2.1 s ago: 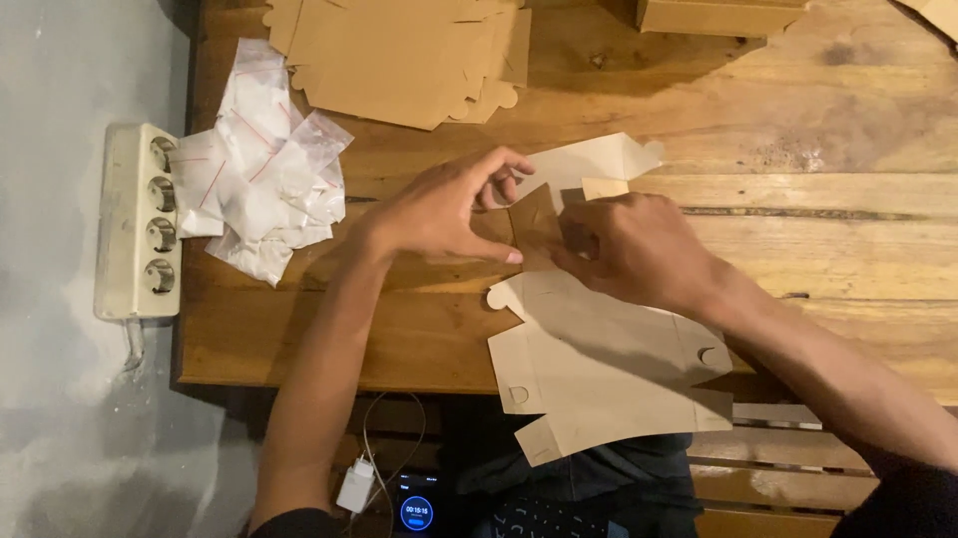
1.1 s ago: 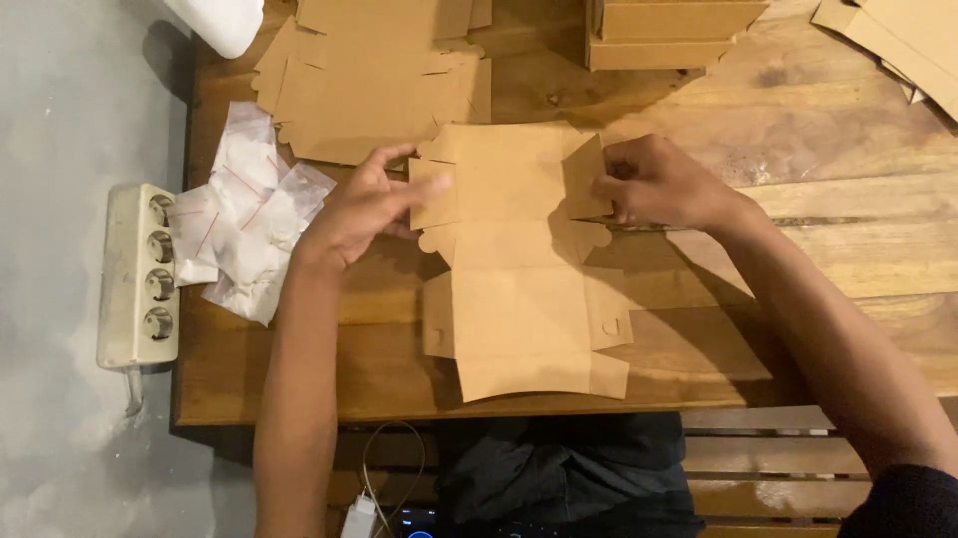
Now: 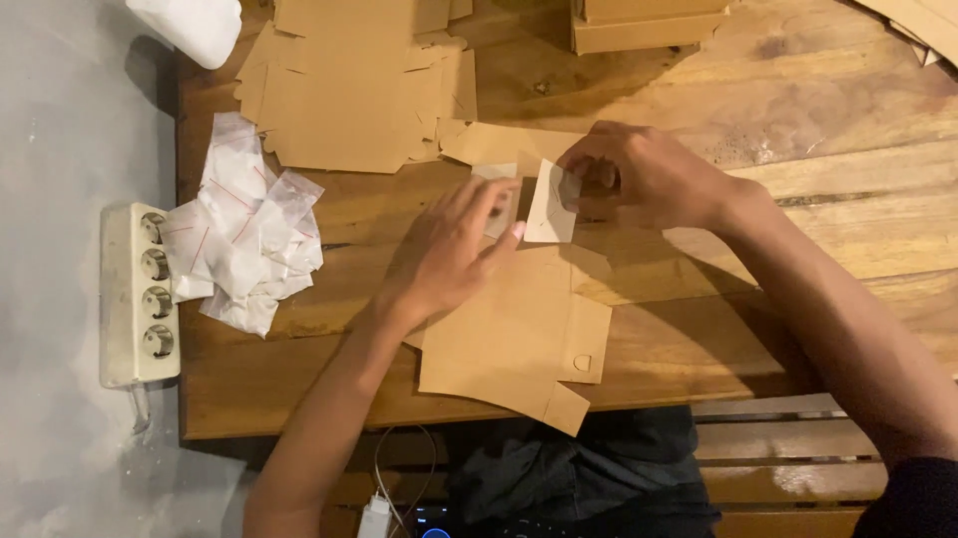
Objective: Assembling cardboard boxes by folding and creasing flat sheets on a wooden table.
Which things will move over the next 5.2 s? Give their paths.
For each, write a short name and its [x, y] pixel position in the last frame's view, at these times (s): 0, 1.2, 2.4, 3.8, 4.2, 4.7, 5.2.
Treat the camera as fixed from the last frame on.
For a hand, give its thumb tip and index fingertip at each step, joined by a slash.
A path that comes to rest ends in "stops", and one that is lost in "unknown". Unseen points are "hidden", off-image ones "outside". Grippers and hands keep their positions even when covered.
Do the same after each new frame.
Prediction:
flat die-cut cardboard box blank: [509, 276] [495, 299] stops
left hand: [518, 229]/[521, 186] [540, 256]/[552, 230] stops
right hand: [579, 214]/[570, 173] [566, 277]/[566, 97] [576, 256]/[577, 100] [551, 290]/[536, 143] [589, 241]/[590, 92] [584, 253]/[561, 111] [551, 291]/[524, 154]

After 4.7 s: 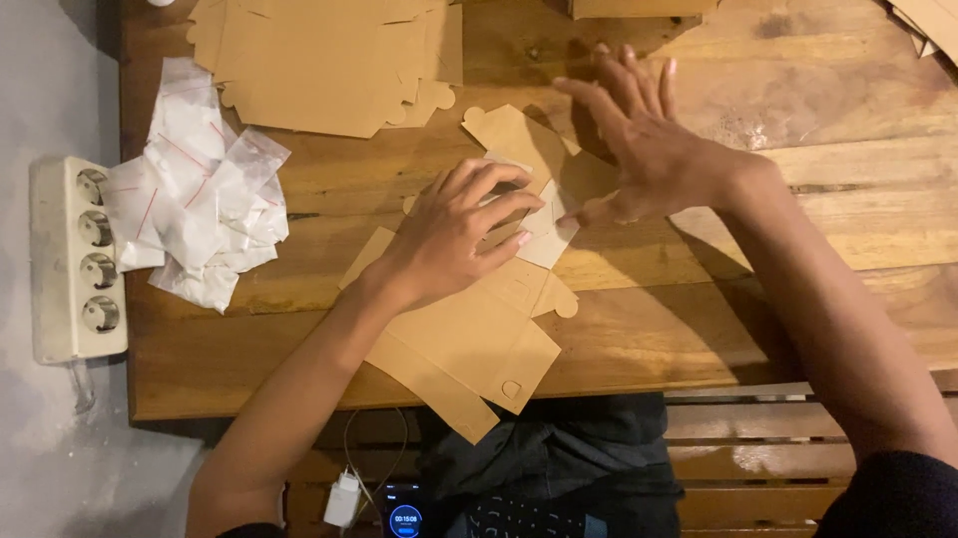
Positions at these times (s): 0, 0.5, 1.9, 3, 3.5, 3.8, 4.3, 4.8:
flat die-cut cardboard box blank: [476, 279] [480, 277] [551, 272] [574, 273] stops
left hand: [525, 235]/[536, 208] [528, 231]/[534, 206] [483, 203]/[491, 175] [499, 265]/[500, 156] [482, 196]/[488, 157] [489, 225]/[492, 155] [497, 250]/[497, 152] [485, 204]/[489, 147]
right hand: [569, 235]/[552, 79] [534, 273]/[511, 124] [508, 212]/[497, 134] [508, 214]/[492, 138] stops

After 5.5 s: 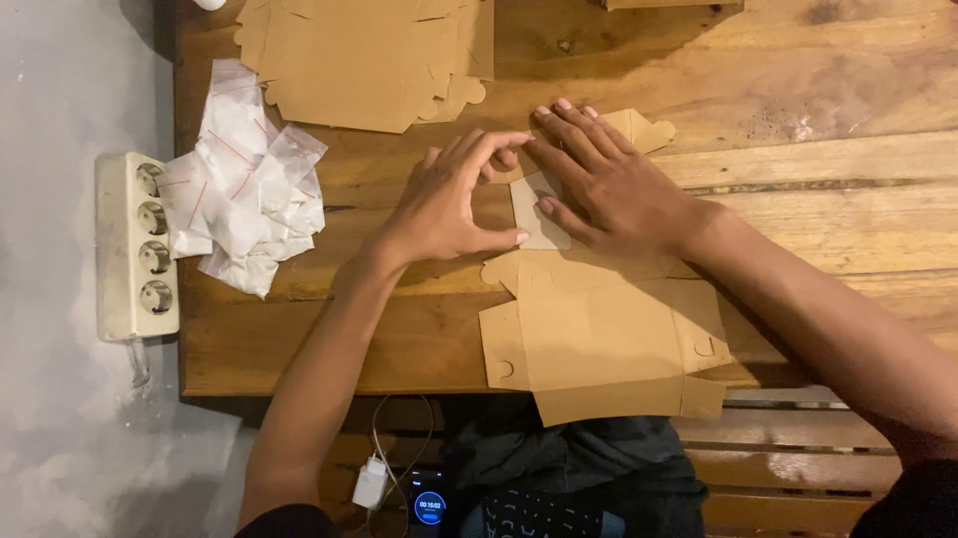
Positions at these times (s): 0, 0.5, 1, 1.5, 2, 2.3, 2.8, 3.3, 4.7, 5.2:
flat die-cut cardboard box blank: [600, 265] [601, 265] [601, 265] [601, 264] [599, 263] [599, 263] [599, 263] [599, 263] [559, 243] [573, 150]
left hand: [525, 240]/[529, 142] [525, 197]/[523, 144] [528, 241]/[528, 138] [525, 222]/[528, 140] [510, 194]/[521, 141] [519, 224]/[525, 140] [522, 240]/[524, 141] [509, 196]/[517, 132] [426, 98]/[472, 106] [431, 129]/[487, 140]
right hand: [538, 207]/[521, 131] [539, 206]/[522, 133] [538, 208]/[521, 132] [538, 208]/[521, 132] [537, 211]/[519, 144] [537, 210]/[521, 146] [535, 210]/[519, 148] [534, 211]/[520, 145] [565, 253]/[567, 236] [695, 99]/[686, 119]

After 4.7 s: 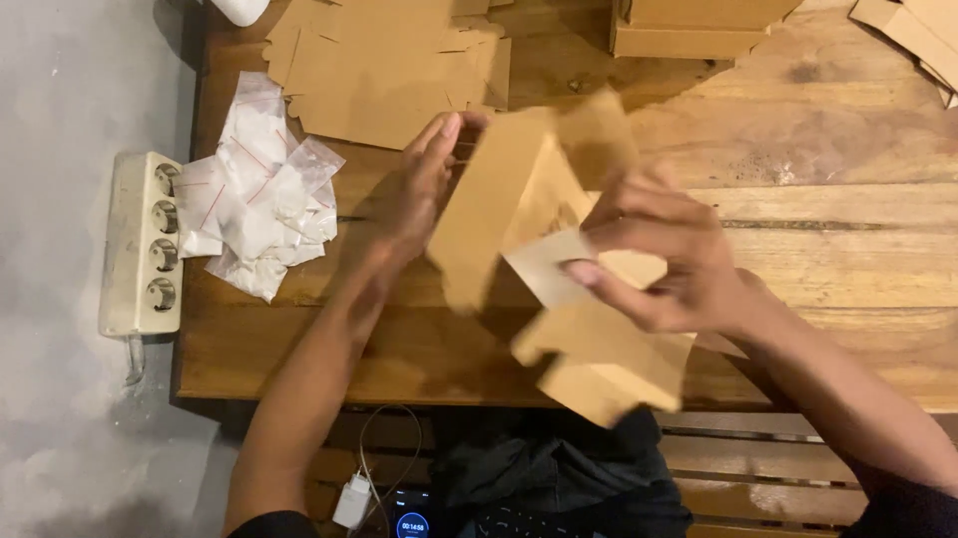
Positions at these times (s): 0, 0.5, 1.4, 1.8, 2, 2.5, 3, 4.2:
flat die-cut cardboard box blank: [569, 262] [579, 179] [535, 266] [509, 277] [504, 281] [502, 284] [499, 277] [496, 265]
left hand: [452, 121]/[491, 132] [449, 150]/[500, 164] [468, 206]/[484, 122] [506, 190]/[535, 134] [523, 202]/[535, 132] [577, 311]/[541, 174] [581, 299]/[568, 186] [584, 288]/[579, 190]
right hand: [574, 271]/[576, 255] [691, 140]/[682, 158] [605, 235]/[633, 221] [625, 178]/[619, 182] [620, 204]/[610, 192] [599, 246]/[581, 219] [605, 252]/[571, 225] [593, 221]/[652, 171]

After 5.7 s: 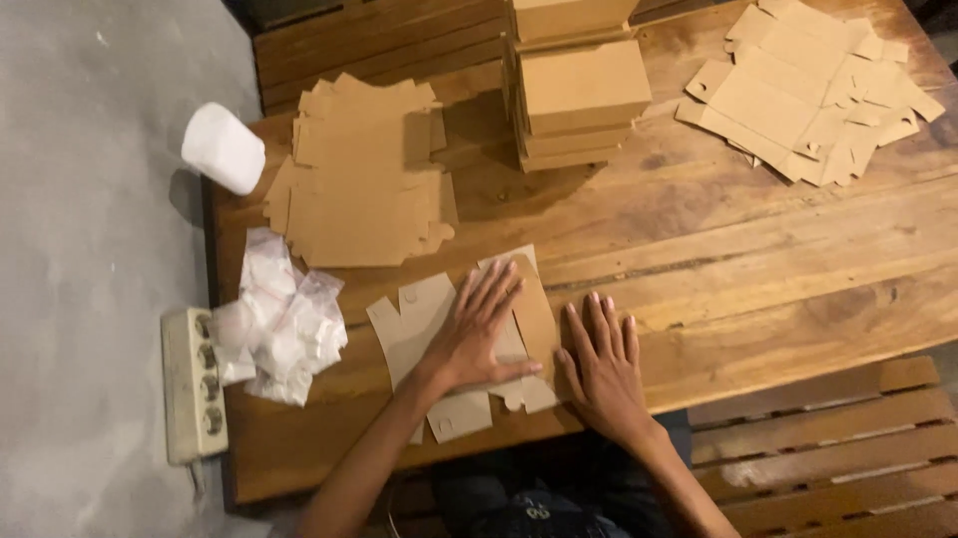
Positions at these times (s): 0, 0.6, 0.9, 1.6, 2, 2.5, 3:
flat die-cut cardboard box blank: [464, 344] [468, 340] [486, 355] [485, 371] [483, 365] stops
left hand: [542, 368]/[524, 278] [542, 346]/[529, 291] [557, 362]/[548, 311] [557, 373]/[547, 320] [556, 370]/[546, 318] stops
right hand: [560, 355]/[569, 307] [563, 355]/[594, 307] [569, 333]/[604, 288] [561, 346]/[591, 300] [572, 388]/[596, 341] [572, 370]/[592, 325] [565, 286]/[580, 242]

